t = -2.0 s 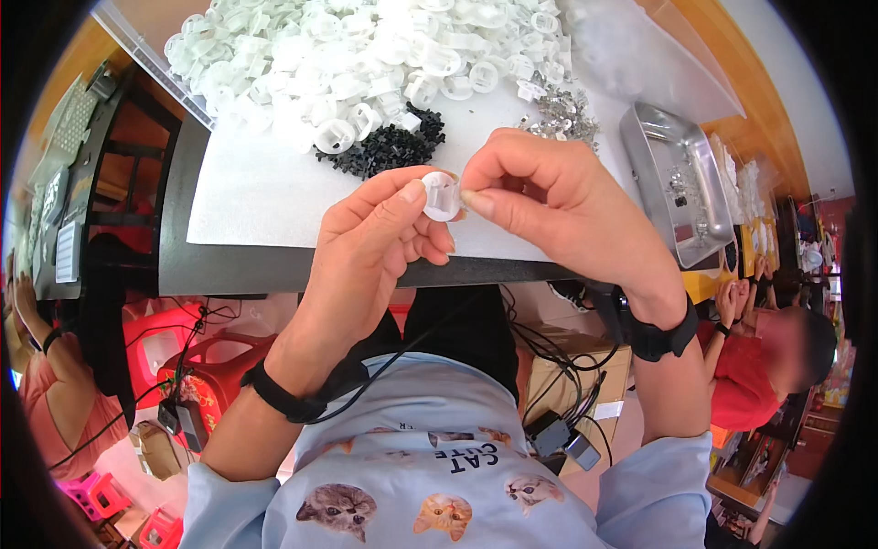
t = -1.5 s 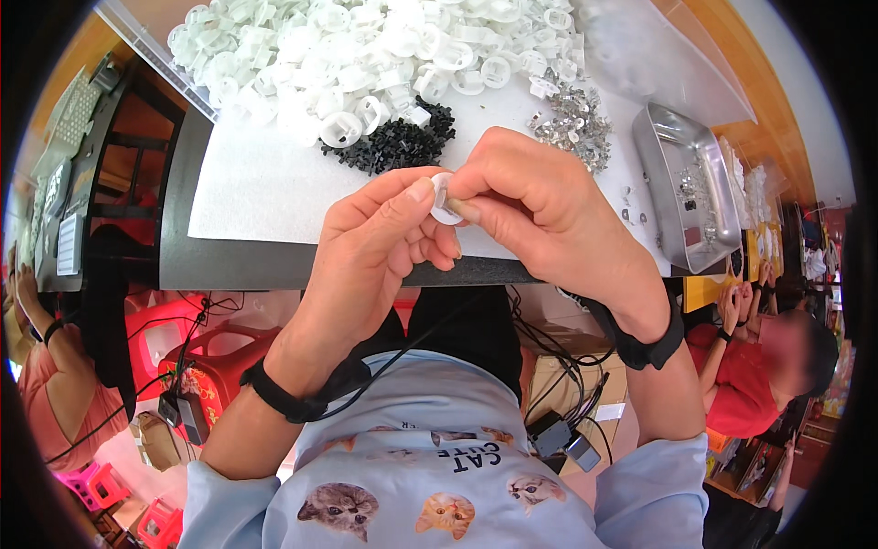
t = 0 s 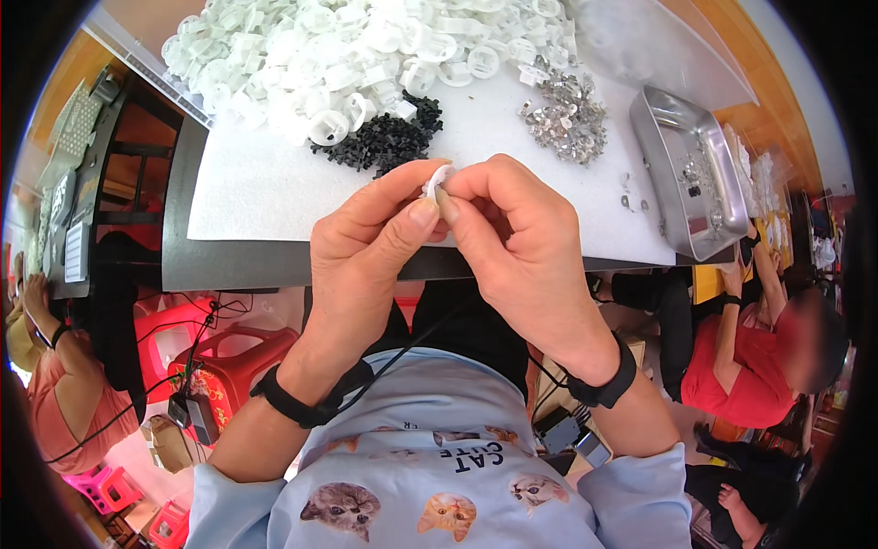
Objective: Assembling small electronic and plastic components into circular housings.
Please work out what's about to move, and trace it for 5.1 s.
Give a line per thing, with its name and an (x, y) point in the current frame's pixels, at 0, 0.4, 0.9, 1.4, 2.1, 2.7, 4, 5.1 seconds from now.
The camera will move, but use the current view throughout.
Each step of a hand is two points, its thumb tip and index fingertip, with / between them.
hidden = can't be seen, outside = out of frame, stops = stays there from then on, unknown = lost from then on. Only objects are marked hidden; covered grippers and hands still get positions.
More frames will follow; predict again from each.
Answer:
white round plastic housing: (436, 184) (432, 188) (437, 191) (444, 209) (444, 210) (444, 210) (434, 199) (438, 207)
left hand: (425, 203)/(432, 162) (418, 209)/(429, 165) (428, 213)/(436, 172) (419, 211)/(445, 188) (425, 211)/(451, 187) (419, 209)/(446, 186) (408, 193)/(439, 174) (399, 161)/(436, 215)
right hand: (452, 203)/(452, 203) (451, 210)/(455, 208) (452, 215)/(455, 214) (478, 126)/(453, 116) (512, 126)/(484, 116) (500, 161)/(499, 153) (514, 190)/(503, 180) (453, 184)/(453, 194)

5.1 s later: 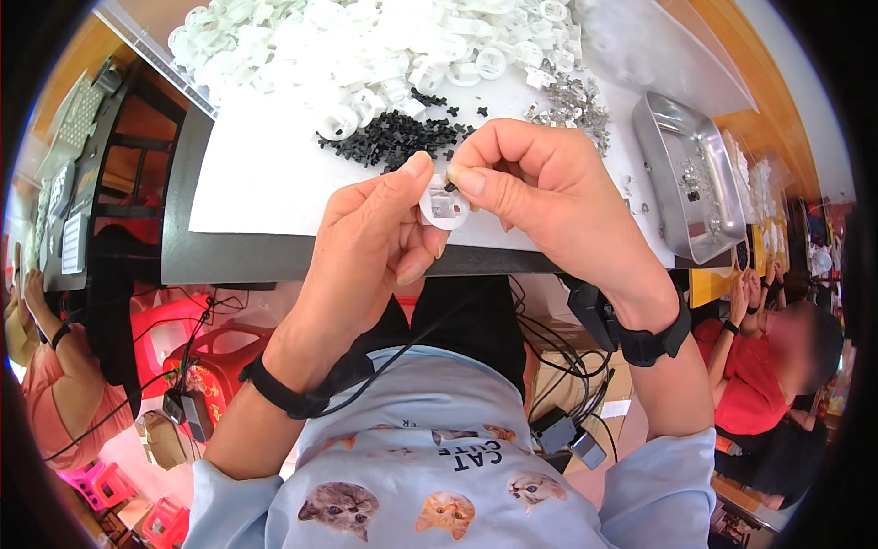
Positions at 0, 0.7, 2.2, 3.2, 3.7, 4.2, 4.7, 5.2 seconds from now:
small black cross-shaped part: (450, 187) hidden (445, 208) (447, 208) (451, 207) (449, 207) (446, 206) hidden
small metal contact clip: (442, 206) hidden (456, 222) (453, 224) (455, 224) (453, 223) (451, 222) hidden
left hand: (406, 157)/(442, 212) (403, 151)/(436, 226) (423, 207)/(463, 190) (438, 209)/(466, 196) (439, 212)/(472, 200) (457, 205)/(477, 199) (440, 212)/(475, 204) (444, 209)/(467, 204)
right hand: (460, 180)/(459, 190) (454, 190)/(465, 190) (469, 208)/(486, 227) (467, 212)/(485, 232) (469, 214)/(483, 232) (469, 211)/(485, 228) (468, 212)/(481, 228) (464, 217)/(474, 233)

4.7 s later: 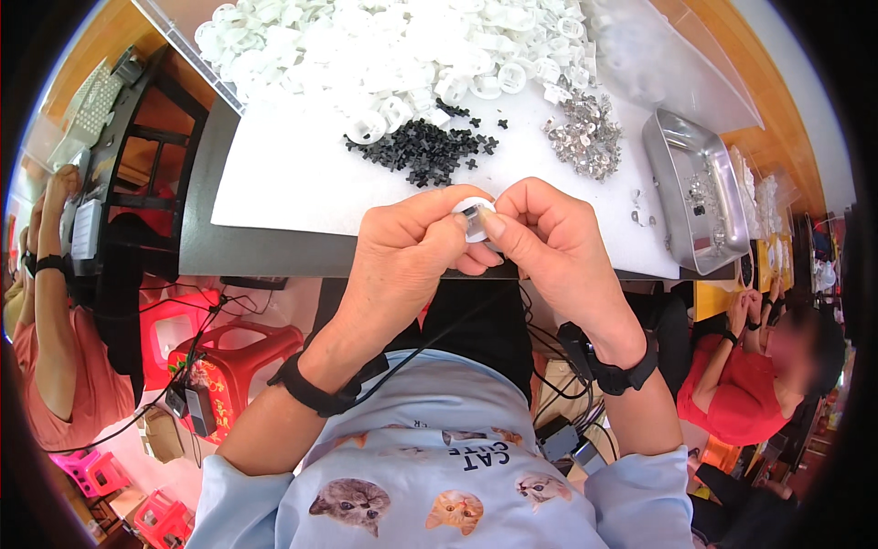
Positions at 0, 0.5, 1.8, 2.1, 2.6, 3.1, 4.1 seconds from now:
white round plastic housing: (512, 78) (512, 78) (514, 90) (492, 197) (463, 196) stops
left hand: (464, 216)/(496, 211) (467, 214)/(487, 210) (474, 218)/(495, 209) (438, 177)/(478, 176) (442, 190)/(470, 170) (439, 199)/(466, 162) (454, 201)/(472, 172)
right hand: (489, 218)/(500, 233) (485, 222)/(494, 238) (528, 82)/(537, 84) (501, 173)/(529, 176) (490, 198)/(512, 209) (483, 185)/(490, 231) (568, 125)/(572, 126)

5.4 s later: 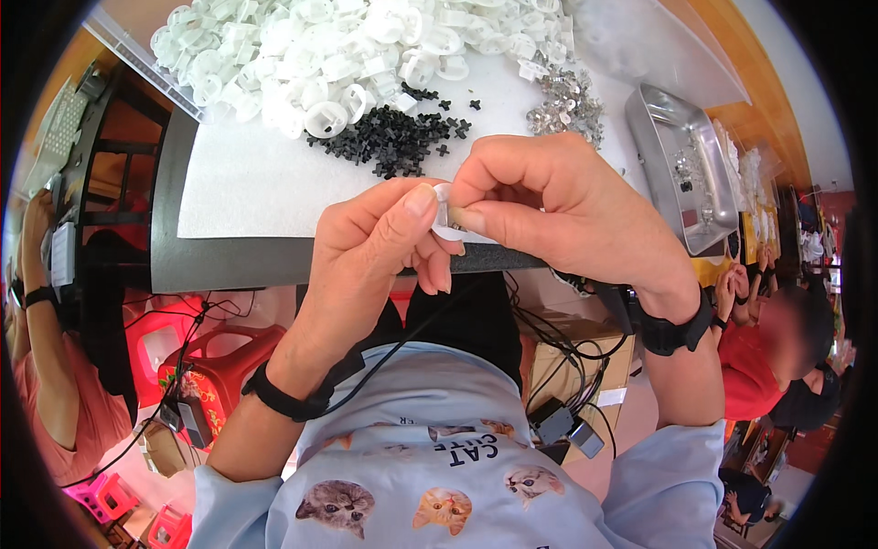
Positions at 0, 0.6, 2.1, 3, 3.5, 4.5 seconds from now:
white round plastic housing: (447, 211) (450, 211) (441, 193) (446, 218) (451, 229) (450, 227)
small metal contact clip: (453, 217) (451, 210) (441, 196) (443, 219) (449, 229) (451, 227)
left hand: (417, 189)/(459, 198) (422, 188)/(459, 201) (424, 190)/(448, 173) (418, 202)/(453, 198) (425, 212)/(459, 209) (419, 210)/(455, 205)
right hand: (479, 213)/(479, 218) (495, 236)/(474, 223) (456, 212)/(455, 213) (527, 168)/(503, 158) (469, 151)/(458, 146) (475, 159)/(476, 152)

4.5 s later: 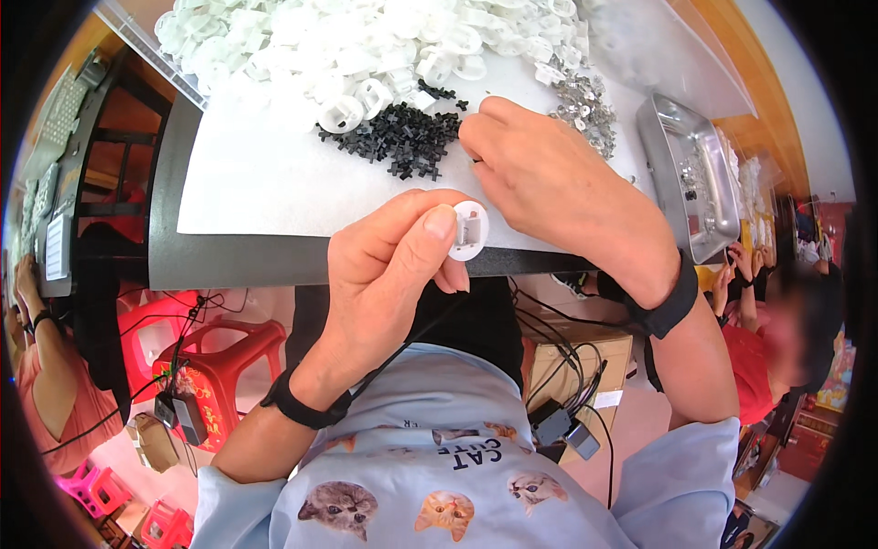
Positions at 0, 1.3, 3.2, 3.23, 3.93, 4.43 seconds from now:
white round plastic housing: (466, 231) (462, 217) (453, 229) (452, 228) (457, 205) (462, 205)
small black cross-shaped part: (477, 159) (508, 196) hidden hidden (443, 204) (454, 197)
small metal contact clip: (468, 231) (460, 220) (452, 236) (451, 235) (457, 222) (461, 213)
left hand: (438, 212)/(471, 208) (429, 191)/(467, 199) (425, 161)/(457, 230) (424, 160)/(458, 224) (415, 176)/(461, 178) (442, 202)/(467, 179)
right hand: (490, 161)/(491, 155) (530, 181)/(508, 188) (447, 216)/(450, 187) (447, 213)/(452, 185) (454, 197)/(488, 221) (473, 200)/(492, 217)

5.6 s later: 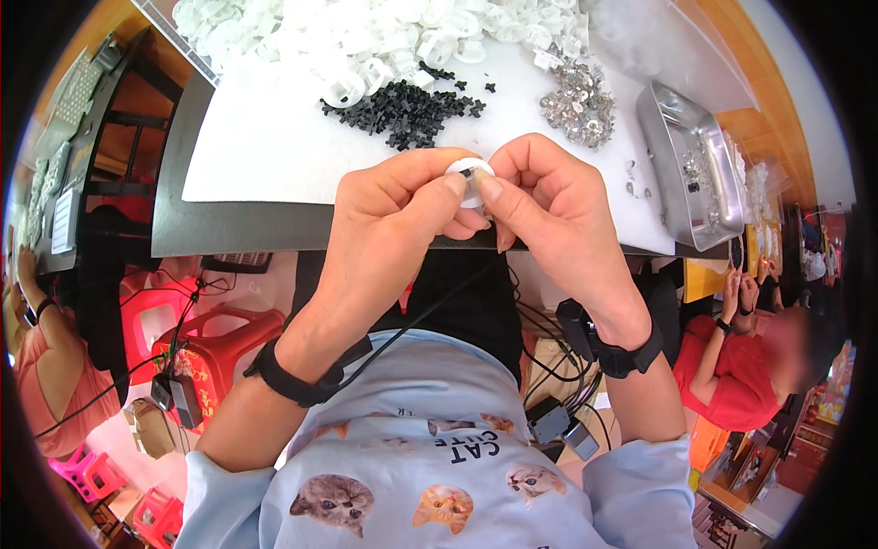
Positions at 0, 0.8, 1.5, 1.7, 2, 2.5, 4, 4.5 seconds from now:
right hand: (482, 179)/(490, 190) (482, 186)/(494, 178) (490, 183)/(486, 177) (488, 181)/(491, 180) (482, 183)/(486, 183) (477, 185)/(479, 182) outside (543, 69)/(547, 71)

